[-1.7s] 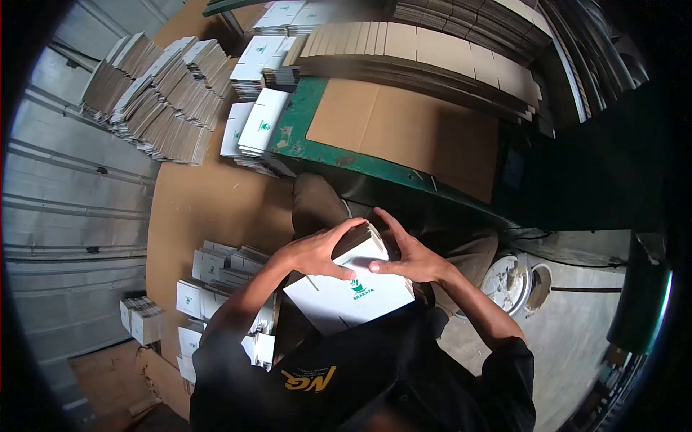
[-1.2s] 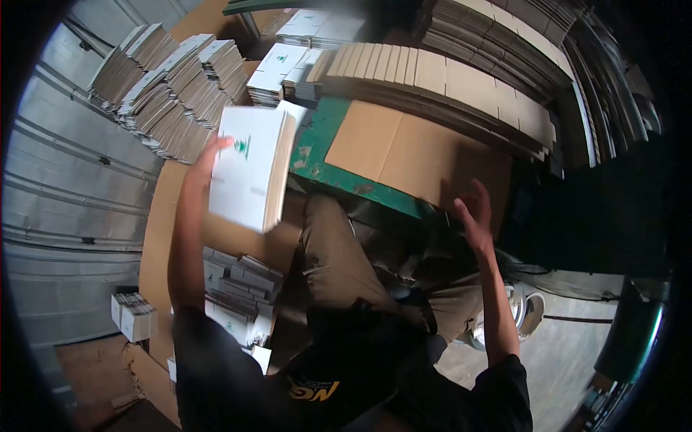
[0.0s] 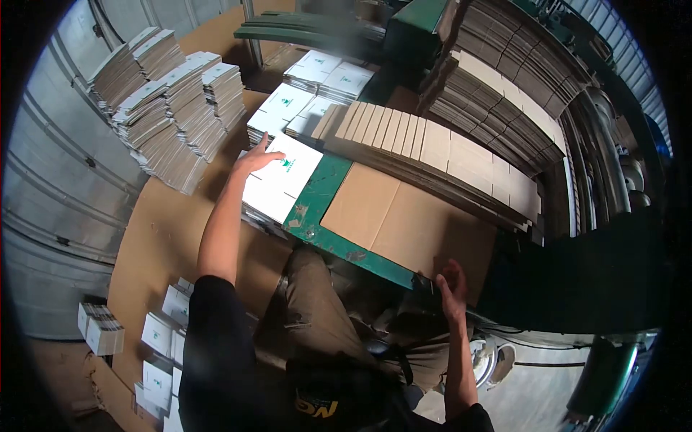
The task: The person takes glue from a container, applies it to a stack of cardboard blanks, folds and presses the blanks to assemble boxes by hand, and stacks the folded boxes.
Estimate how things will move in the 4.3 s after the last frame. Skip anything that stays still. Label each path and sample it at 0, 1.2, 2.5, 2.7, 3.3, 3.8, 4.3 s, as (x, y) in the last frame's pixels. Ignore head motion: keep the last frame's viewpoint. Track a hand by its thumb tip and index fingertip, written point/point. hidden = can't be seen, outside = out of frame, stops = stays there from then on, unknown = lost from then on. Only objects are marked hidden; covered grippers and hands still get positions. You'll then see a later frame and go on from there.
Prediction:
left hand: (283, 157)/(263, 133) (263, 217)/(246, 220) (306, 244)/(265, 233) (322, 277)/(298, 247) (328, 272)/(309, 254) (328, 268)/(311, 251) (356, 264)/(337, 245)
right hand: (438, 277)/(449, 261) (461, 353)/(477, 328) (445, 354)/(457, 344) (457, 355)/(460, 349) (439, 186)/(449, 165) (436, 199)/(451, 180) (464, 384)/(467, 383)

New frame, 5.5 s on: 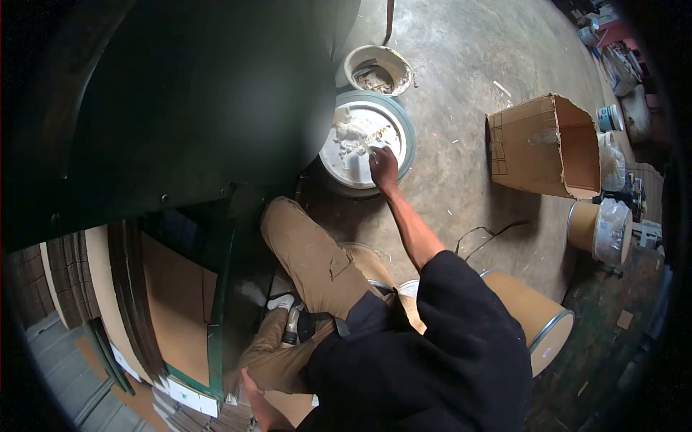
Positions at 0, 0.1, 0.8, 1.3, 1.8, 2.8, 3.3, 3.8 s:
flat white glue spreader: (358, 150) (354, 160) (351, 161) (366, 145) (263, 349) (180, 431) (128, 399) (123, 360)
left hand: (242, 367)/(247, 363) (242, 367)/(246, 365) (242, 367)/(244, 370) (248, 368)/(240, 373) (253, 380)/(234, 367) outside/(182, 430) (127, 398)/(127, 395) (122, 361)/(124, 358)
right hand: (372, 156)/(372, 148) (368, 148)/(365, 145) (353, 145)/(352, 147) (379, 144)/(376, 141) (251, 344)/(259, 355) (132, 368)/(134, 361) (109, 330)/(108, 329) (110, 336)/(107, 332)

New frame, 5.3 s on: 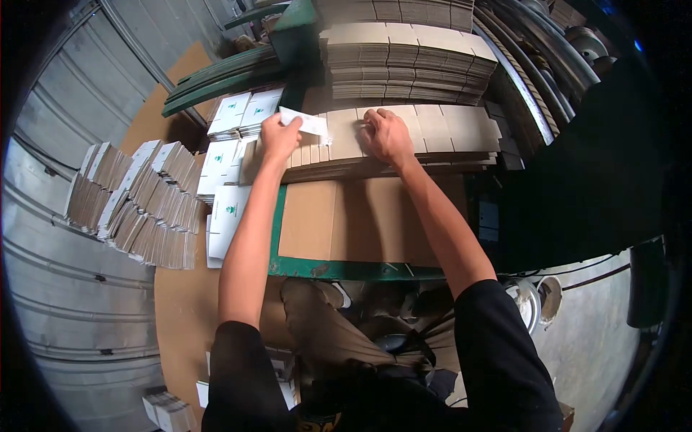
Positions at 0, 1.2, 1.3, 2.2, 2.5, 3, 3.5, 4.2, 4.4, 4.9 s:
flat white glue spreader: (305, 123) (284, 133) (279, 129) (304, 128) (267, 142) (273, 133) (274, 130) (275, 132) (275, 139) (254, 135)
left hand: (300, 119)/(300, 123) (282, 126)/(276, 127) (277, 122)/(271, 124) (301, 124)/(295, 129) (261, 137)/(256, 136) (268, 130)/(266, 135) (268, 125)/(265, 130) (270, 127)/(264, 131) (270, 133)/(264, 133) (251, 129)/(244, 133)

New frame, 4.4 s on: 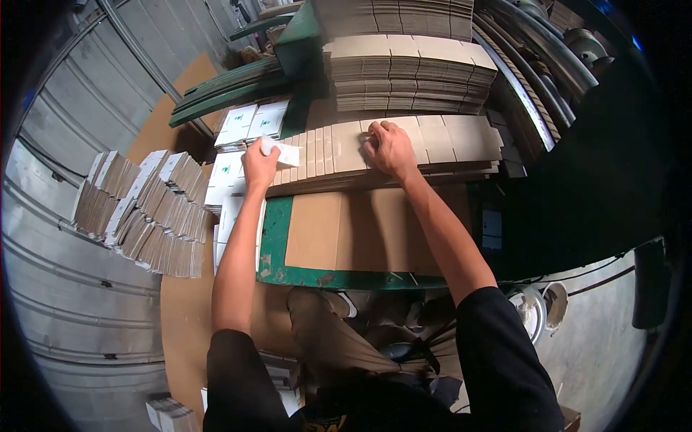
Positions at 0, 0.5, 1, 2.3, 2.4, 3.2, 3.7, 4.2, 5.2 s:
flat white glue spreader: (281, 151) (261, 147) (250, 160) (255, 158) (254, 161) (253, 156) (254, 158) (236, 163) (530, 330)
left hand: (276, 146)/(270, 146) (257, 142)/(251, 145) (246, 155)/(242, 156) (252, 156)/(249, 158) (250, 159)/(247, 160) (248, 151)/(245, 152) (249, 154)/(246, 157) (234, 159)/(230, 163) (473, 335)/(491, 328)
right hand: (370, 142)/(374, 133) (368, 141)/(374, 135) (367, 142)/(372, 134) (367, 142)/(372, 133) (367, 143)/(371, 133) (367, 143)/(371, 133) (367, 143)/(371, 133) (368, 142)/(372, 134) (516, 336)/(505, 341)

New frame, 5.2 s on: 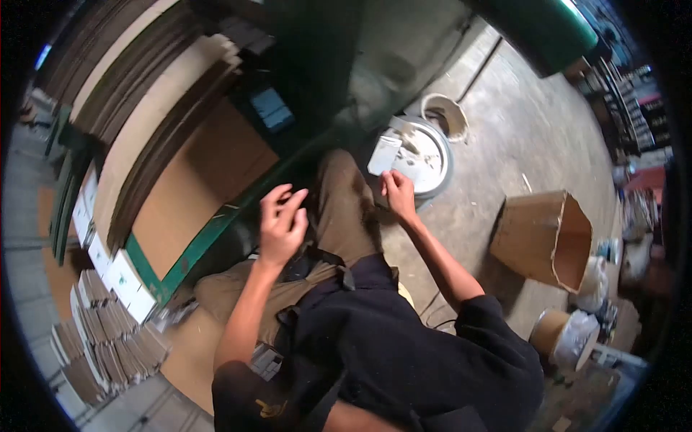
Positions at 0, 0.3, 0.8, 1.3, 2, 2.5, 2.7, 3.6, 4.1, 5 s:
flat white glue spreader: (384, 157) (415, 185) (411, 185) hidden hidden hidden hidden hidden hidden hidden
brown and white cardboard box blank: (149, 111) (149, 111) (149, 111) (166, 100) (168, 174) (191, 198) (192, 197) (194, 198) stops
left hand: (301, 212)/(305, 192) (230, 270)/(228, 260) (222, 304)/(212, 300) (219, 309)/(209, 307) (165, 277)/(155, 259) (187, 238)/(163, 222) (189, 236)/(165, 213) (189, 231)/(167, 204) stops
right hand: (385, 172)/(380, 184) (413, 189)/(411, 197) (383, 173)/(386, 180) (215, 58)/(240, 47) (235, 90)/(239, 81) (205, 222)/(181, 200) (207, 221)/(177, 199) (202, 221)/(180, 199) (211, 229)/(182, 214) (322, 244)/(319, 233)

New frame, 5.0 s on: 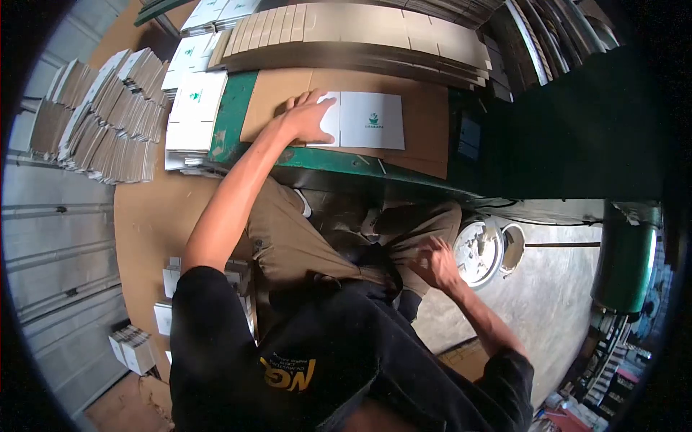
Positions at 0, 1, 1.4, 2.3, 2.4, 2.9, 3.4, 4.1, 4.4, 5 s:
brown and white cardboard box blank: (400, 28) (400, 28) (402, 29) (340, 115) (339, 115) (347, 119) stops
left hand: (328, 142)/(333, 99) (329, 142)/(330, 110) (332, 142)/(330, 109) (328, 144)/(322, 124) (327, 143)/(321, 123) (313, 143)/(290, 112) (325, 150)/(336, 97) unknown
right hand: (411, 263)/(415, 253) (353, 149)/(341, 134) (465, 55)/(496, 67) (358, 151)/(358, 109) (358, 149)/(356, 106) (357, 151)/(349, 104) stops

